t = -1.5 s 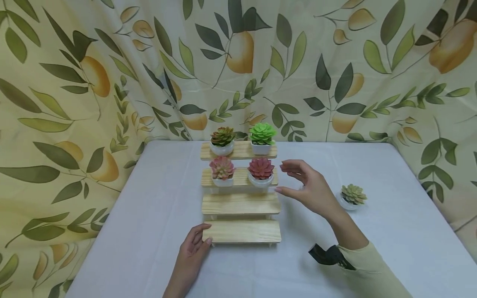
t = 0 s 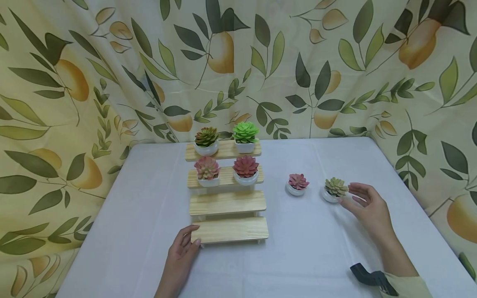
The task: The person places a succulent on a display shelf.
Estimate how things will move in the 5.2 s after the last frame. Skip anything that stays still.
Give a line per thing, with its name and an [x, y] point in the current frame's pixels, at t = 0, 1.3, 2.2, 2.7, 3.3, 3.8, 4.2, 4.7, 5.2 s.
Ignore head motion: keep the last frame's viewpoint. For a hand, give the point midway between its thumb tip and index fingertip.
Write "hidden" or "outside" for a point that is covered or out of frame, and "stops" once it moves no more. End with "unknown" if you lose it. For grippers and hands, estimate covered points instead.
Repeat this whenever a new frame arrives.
pale green succulent in white pot: [335, 190] [329, 190] [321, 186] [308, 191] [284, 195] [259, 203] [241, 207] [219, 208] [213, 205]
right hand: [353, 190] [331, 187] [321, 185] [307, 191] [282, 196] [257, 204] [239, 208] [222, 207] [216, 204]

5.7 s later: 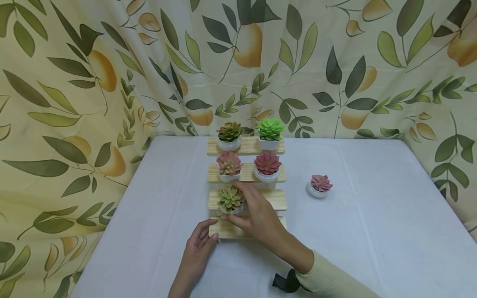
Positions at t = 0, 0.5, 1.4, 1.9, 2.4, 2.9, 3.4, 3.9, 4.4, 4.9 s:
small pink succulent in round white pot: [320, 185] [320, 185] [320, 185] [320, 185] [320, 185] [320, 185] [320, 185] [318, 184] [313, 185] [310, 188]
right hand: [235, 199] [234, 198] [274, 209] [314, 205] [344, 200] [338, 192] [327, 187] [321, 185] [315, 186] [310, 189]

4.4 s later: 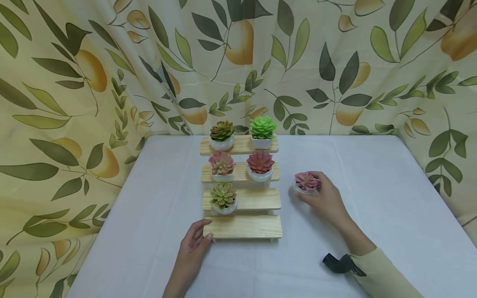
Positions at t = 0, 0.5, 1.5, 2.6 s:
small pink succulent in round white pot: [306, 184] [301, 186] [273, 196] [262, 198]
right hand: [310, 183] [305, 187] [277, 197] [267, 199]

